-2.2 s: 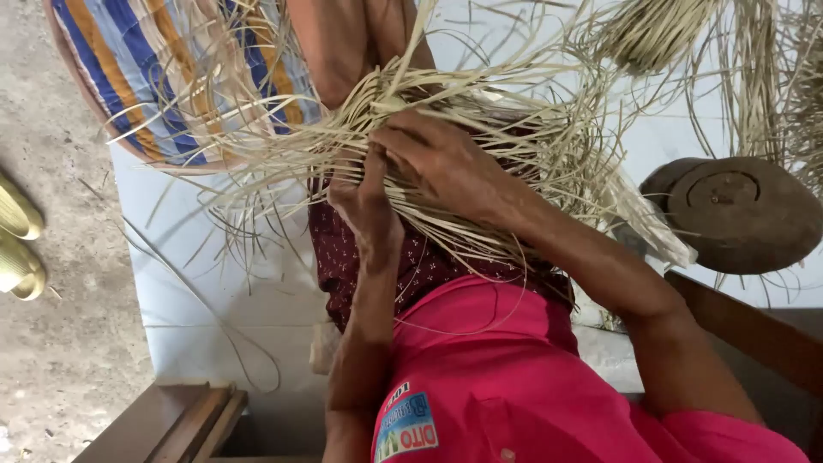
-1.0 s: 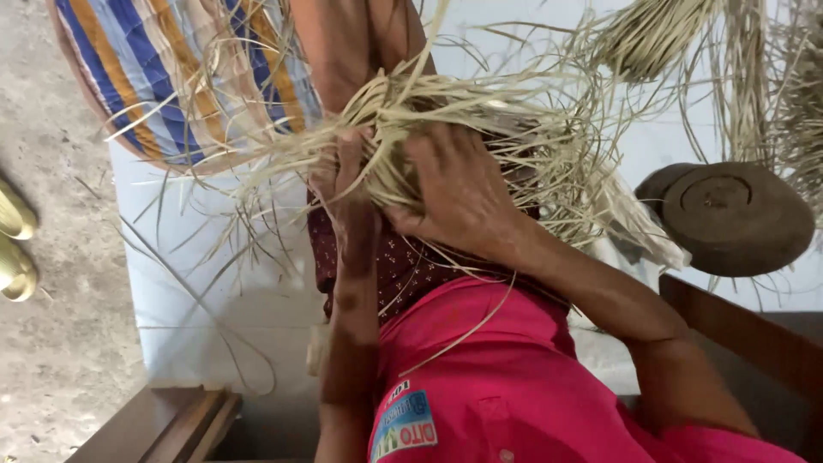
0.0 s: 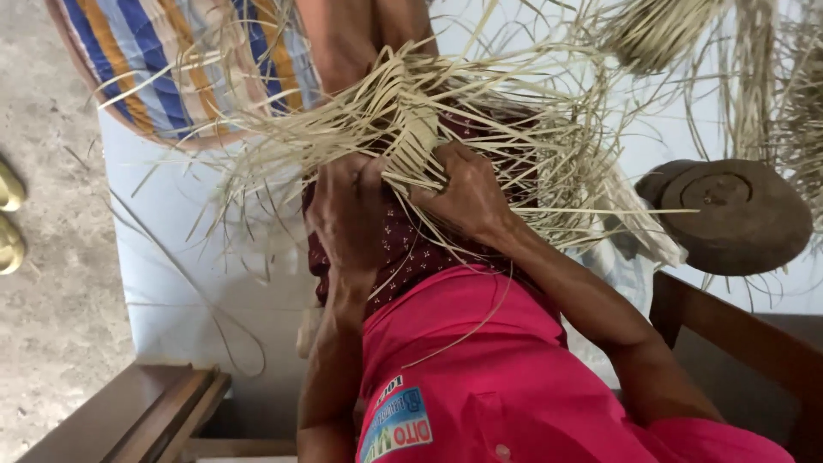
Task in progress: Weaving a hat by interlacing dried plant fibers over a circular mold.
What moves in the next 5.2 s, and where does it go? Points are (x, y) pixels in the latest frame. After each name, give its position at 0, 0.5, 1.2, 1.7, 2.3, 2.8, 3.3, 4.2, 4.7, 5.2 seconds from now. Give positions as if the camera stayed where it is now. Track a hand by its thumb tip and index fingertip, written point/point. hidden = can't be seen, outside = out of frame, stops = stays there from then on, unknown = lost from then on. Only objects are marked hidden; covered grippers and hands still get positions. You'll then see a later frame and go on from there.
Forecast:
left hand: (380, 156)/(369, 166) (383, 166)/(387, 171) (385, 162)/(391, 169) (371, 156)/(385, 148) (389, 160)/(382, 149) (386, 160)/(375, 145) (393, 172)/(387, 168) (389, 164)/(382, 164) (391, 159)/(387, 155) (407, 179)/(404, 171)
right hand: (411, 187)/(436, 160) (421, 187)/(438, 165) (399, 147)/(390, 145) (411, 164)/(411, 161) (412, 167)/(407, 161) (412, 152)/(415, 157) (395, 145)/(389, 146) (389, 156)/(380, 132) (401, 165)/(398, 152) (392, 156)/(385, 141)

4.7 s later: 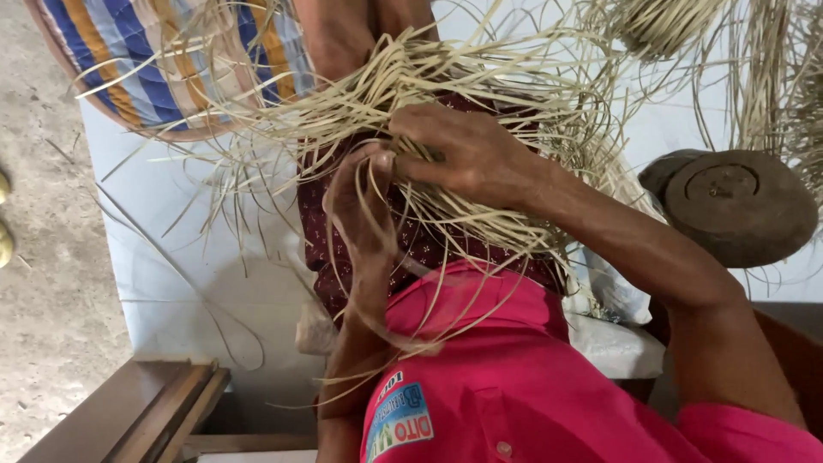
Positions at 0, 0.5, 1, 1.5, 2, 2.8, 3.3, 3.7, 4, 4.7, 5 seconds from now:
partly woven straw hat with loose fibers: (414, 129) (415, 131) (421, 136) (417, 137) (413, 133) (414, 134) (409, 132) (408, 136) (401, 138) (395, 139) (401, 154)
left hand: (388, 154)/(385, 150) (405, 176)/(402, 167) (416, 165)/(407, 165) (401, 161)/(400, 157) (400, 160)/(400, 158) (407, 165)/(398, 159) (398, 157)/(395, 161) (393, 157)/(385, 163) (376, 157)/(372, 156) (283, 123)/(258, 125) (123, 86)/(154, 104)
right hand: (399, 161)/(396, 148) (389, 152)/(382, 137) (397, 146)/(386, 127) (415, 177)/(387, 128) (398, 156)/(391, 143) (385, 137)/(393, 144) (412, 157)/(396, 162) (392, 157)/(393, 156) (389, 146)/(396, 135) (401, 235)/(396, 239) (532, 251)/(527, 265)

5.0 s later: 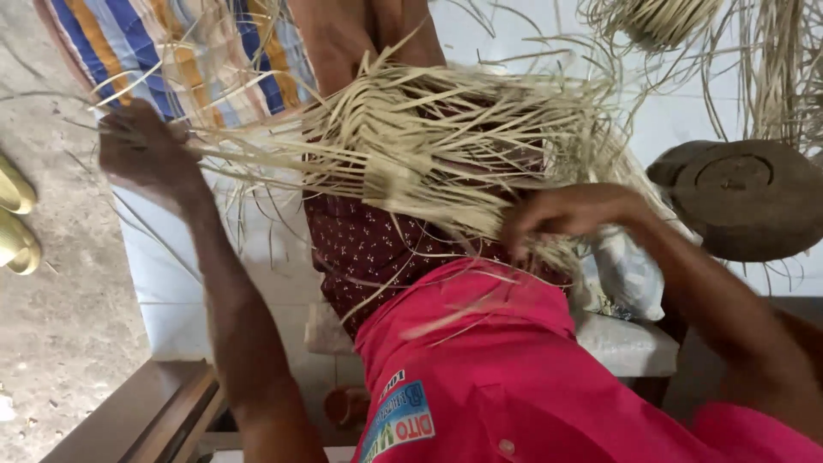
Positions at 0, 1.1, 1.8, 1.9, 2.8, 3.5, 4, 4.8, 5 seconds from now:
partly woven straw hat with loose fibers: (392, 154) (389, 136) (388, 127) (390, 126) (400, 127) (394, 128) (402, 126) stops
left hand: (118, 101)/(150, 117) (323, 126)/(364, 133) (378, 126)/(371, 145) (375, 130)/(365, 139) (338, 115)/(375, 135) (360, 140)/(349, 140) (371, 157)/(369, 166) (384, 167)/(382, 165) (388, 167)/(385, 167)
right hand: (530, 246)/(524, 260) (408, 224)/(396, 206) (414, 170)/(380, 143) (402, 155)/(370, 131) (337, 241)/(333, 202) (395, 182)/(408, 158) (428, 177)/(442, 148) (415, 135)/(375, 133) (398, 151)/(393, 145)

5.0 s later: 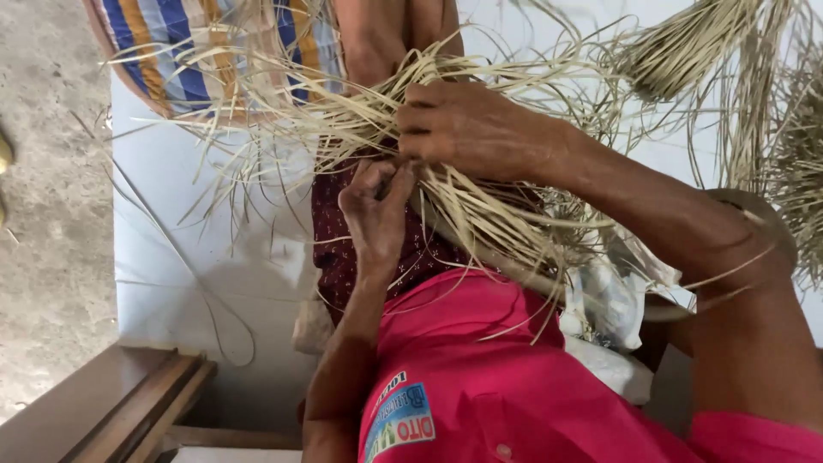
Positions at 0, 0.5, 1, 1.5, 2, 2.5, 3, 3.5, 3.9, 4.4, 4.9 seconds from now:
left hand: (414, 168)/(410, 168) (413, 167)/(410, 168) (407, 166)/(406, 166) (391, 157)/(398, 155) (403, 164)/(393, 151) (407, 170)/(391, 160) (410, 168)/(396, 160) (404, 165)/(404, 161) stops
right hand: (425, 154)/(421, 148) (437, 149)/(411, 142) (418, 159)/(410, 159) (424, 162)/(425, 161) (431, 168)/(429, 168) (423, 160)/(409, 151) (421, 167)/(411, 165) (402, 139)/(393, 142) (425, 160)/(425, 158) (440, 162)/(428, 160) (430, 158)/(417, 147)

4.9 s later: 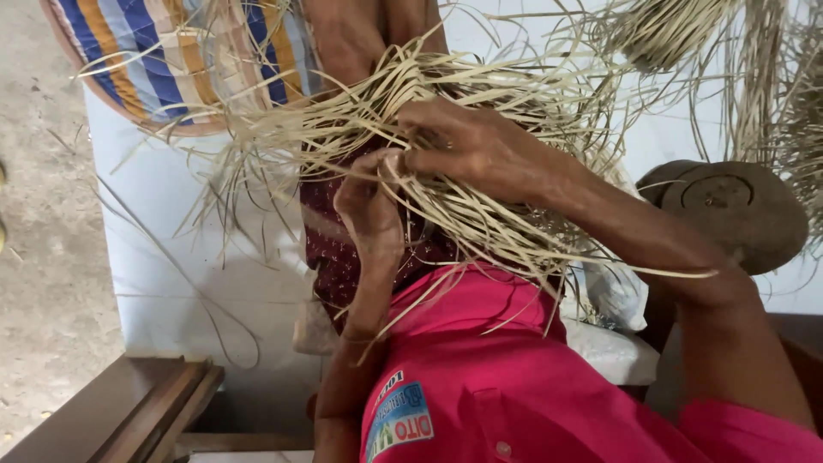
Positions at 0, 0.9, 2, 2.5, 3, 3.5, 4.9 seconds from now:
left hand: (398, 159)/(395, 155) (422, 185)/(408, 161) (401, 166)/(399, 164) (413, 159)/(407, 156) (399, 159)/(393, 166) (368, 156)/(366, 141) (378, 141)/(382, 181)
right hand: (415, 156)/(402, 146) (402, 142)/(395, 135) (414, 166)/(409, 166) (394, 157)/(404, 154) (433, 125)/(424, 118) (388, 208)/(390, 206) (435, 166)/(423, 103)

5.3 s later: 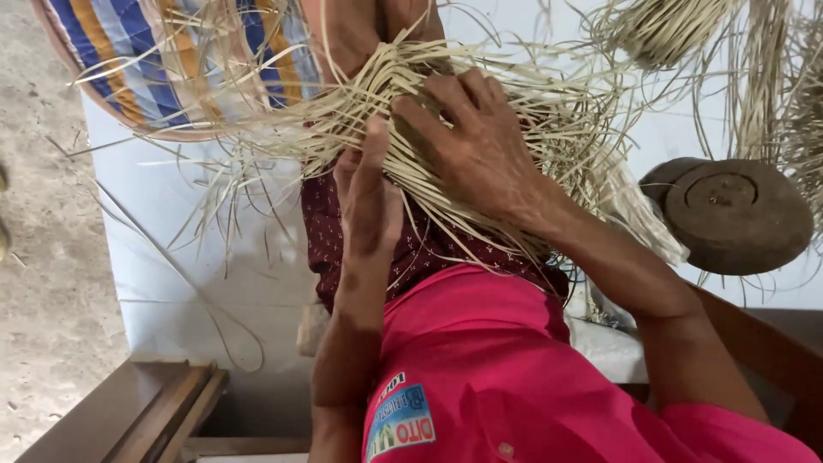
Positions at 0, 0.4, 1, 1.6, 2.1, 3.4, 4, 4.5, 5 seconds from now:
left hand: (378, 131)/(394, 125) (393, 124)/(386, 119) (396, 125)/(386, 123) (399, 122)/(392, 108) (369, 105)/(390, 124) (371, 158)/(371, 172) (386, 162)/(387, 169) (404, 171)/(401, 172) (395, 169)/(399, 167)
right hand: (404, 130)/(399, 103) (419, 120)/(422, 104) (405, 114)/(395, 116) (371, 69)/(391, 68) (366, 265)/(325, 169) (414, 173)/(446, 127) (539, 128)/(520, 167) (412, 155)/(404, 160) (422, 174)/(412, 166)

